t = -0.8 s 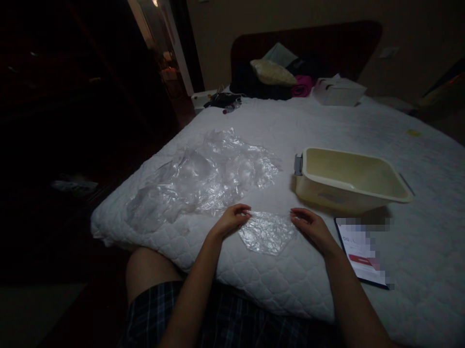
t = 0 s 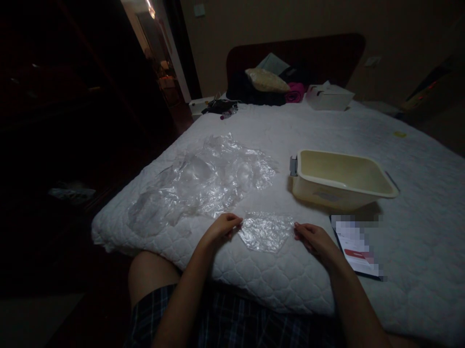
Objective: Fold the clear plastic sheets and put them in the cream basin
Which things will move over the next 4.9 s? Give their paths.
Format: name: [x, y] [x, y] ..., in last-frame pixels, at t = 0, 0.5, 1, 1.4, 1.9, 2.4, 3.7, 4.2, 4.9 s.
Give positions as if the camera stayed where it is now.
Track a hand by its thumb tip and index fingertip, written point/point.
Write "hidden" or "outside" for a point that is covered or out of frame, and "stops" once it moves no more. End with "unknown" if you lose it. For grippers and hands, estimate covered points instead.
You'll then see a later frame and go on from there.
clear plastic sheet: [267, 231] [268, 232] [267, 232] [266, 233] [266, 235] [269, 237] [268, 240] [265, 242] [259, 241]
left hand: [243, 219]/[241, 225] [250, 222]/[247, 225] [250, 225]/[247, 222] [249, 227]/[249, 220] [248, 228]/[249, 228] [244, 232]/[250, 229] [242, 232]/[247, 227] [251, 258]/[256, 242] [250, 258]/[257, 243]
right hand: [295, 223]/[296, 235] [288, 224]/[292, 230] [287, 229]/[287, 227] [288, 230]/[289, 230] [289, 232]/[289, 228] [309, 226]/[306, 211] [265, 270]/[261, 251] [266, 272]/[262, 251] [259, 260]/[259, 236]

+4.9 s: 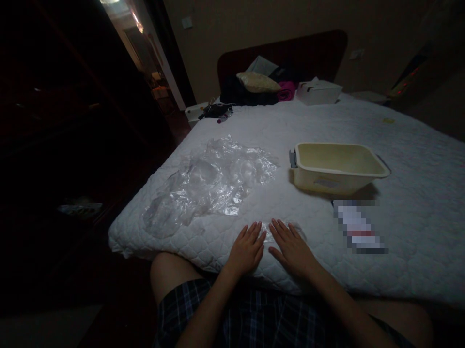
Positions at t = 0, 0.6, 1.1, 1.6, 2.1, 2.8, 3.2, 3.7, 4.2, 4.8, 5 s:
clear plastic sheet: [269, 231] [286, 229] [273, 232] [281, 228] [277, 228] [279, 226] [277, 224] [271, 227] stops
left hand: [263, 248]/[267, 233] [263, 249]/[267, 234] [263, 248]/[270, 236] [262, 248]/[267, 234] [261, 248]/[267, 233] [270, 239]/[279, 233] [270, 240]/[274, 230] [255, 242]/[262, 232] [266, 234]/[271, 228] [265, 230]/[270, 222] [265, 226]/[267, 221]
right hand: [270, 249]/[268, 227] [267, 245]/[261, 227] [284, 249]/[277, 229] [308, 238]/[304, 218] [281, 244]/[275, 229] [279, 243]/[275, 228] [288, 241]/[275, 233] [281, 225]/[276, 226] [285, 232]/[277, 221] stops

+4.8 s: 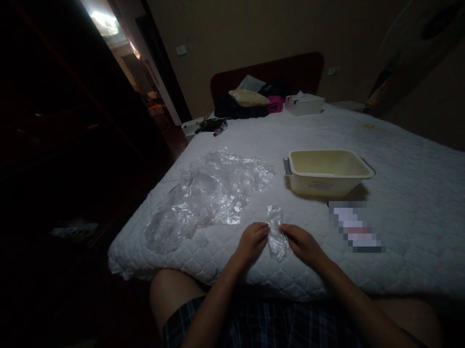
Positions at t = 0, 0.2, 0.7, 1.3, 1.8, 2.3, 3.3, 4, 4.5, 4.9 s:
clear plastic sheet: [276, 233] [276, 234] [275, 221] [274, 217] [275, 218] [275, 218] [277, 221] stops
left hand: [268, 236]/[271, 228] [267, 233]/[269, 227] [267, 224]/[268, 229] [267, 219]/[266, 226] [269, 221]/[267, 227] [270, 222]/[268, 227] [276, 227]/[277, 222] [275, 227]/[276, 221] [271, 232]/[274, 219] [271, 227]/[271, 226]
right hand: [288, 237]/[279, 229] [287, 234]/[280, 229] [282, 226]/[280, 230] [279, 218]/[284, 221] [281, 221]/[286, 220] [281, 219]/[286, 218] [285, 218]/[292, 214] [283, 234]/[279, 220] [290, 232]/[284, 222] [295, 229]/[293, 220]

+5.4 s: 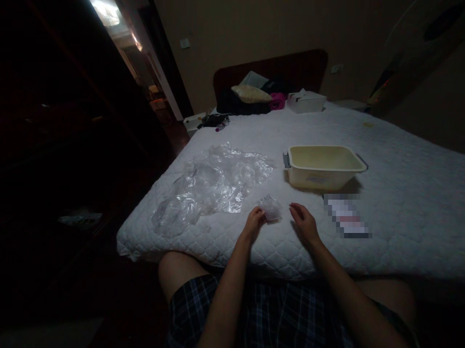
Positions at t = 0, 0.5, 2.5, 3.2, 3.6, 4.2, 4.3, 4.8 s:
clear plastic sheet: [270, 209] [274, 211] [298, 169] hidden hidden hidden hidden hidden
left hand: [267, 212]/[266, 211] [269, 212]/[270, 212] [263, 205]/[266, 212] [262, 210]/[264, 212] [244, 217]/[247, 211] stops
right hand: [291, 209]/[290, 205] [277, 205]/[277, 206] [297, 171]/[296, 171] [268, 202]/[264, 197] [267, 208]/[265, 202] [238, 204]/[233, 200] [233, 203]/[230, 201] [234, 197]/[233, 198]

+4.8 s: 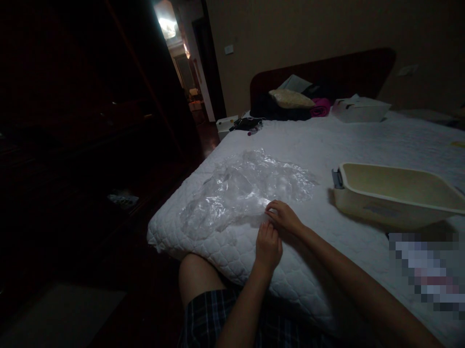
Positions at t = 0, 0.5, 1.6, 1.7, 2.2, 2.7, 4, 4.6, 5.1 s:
clear plastic sheet: [256, 210] [300, 212] [320, 236] [319, 235] [303, 238] [299, 240] [337, 252] [327, 253] [321, 255]
left hand: [275, 237]/[279, 230] [276, 238]/[280, 232] [298, 218]/[302, 225] [291, 217]/[296, 224] [283, 222]/[295, 226] [278, 219]/[290, 227] [305, 227]/[310, 236] [301, 240]/[297, 240] [299, 234]/[294, 236]
right hand: [266, 211]/[265, 212] [302, 204]/[308, 207] [351, 231]/[349, 235] [356, 230]/[349, 230] [331, 227]/[333, 218] [316, 221]/[315, 224] [371, 202]/[352, 196] [349, 219]/[345, 219] [335, 220]/[334, 219]

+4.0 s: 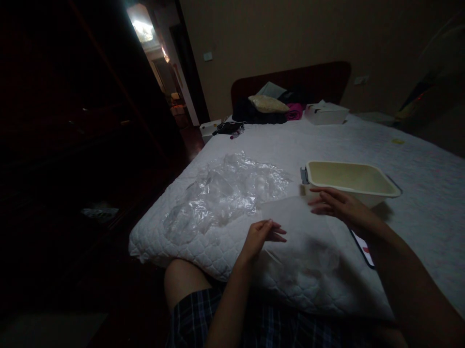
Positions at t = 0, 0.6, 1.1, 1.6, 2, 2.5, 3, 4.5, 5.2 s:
clear plastic sheet: [298, 237] [293, 239] [293, 243] [289, 242] [286, 240] [289, 238] [292, 238] [297, 230] [296, 229]
left hand: [273, 219]/[280, 227] [273, 231]/[271, 232] [274, 227]/[271, 229] unknown
right hand: [320, 194]/[310, 190] [308, 209]/[308, 209] [304, 212]/[304, 211] [299, 208]/[301, 199] [291, 230]/[287, 216] [297, 229]/[291, 209] [299, 225]/[294, 213] [270, 260]/[267, 252] [274, 251]/[268, 248]

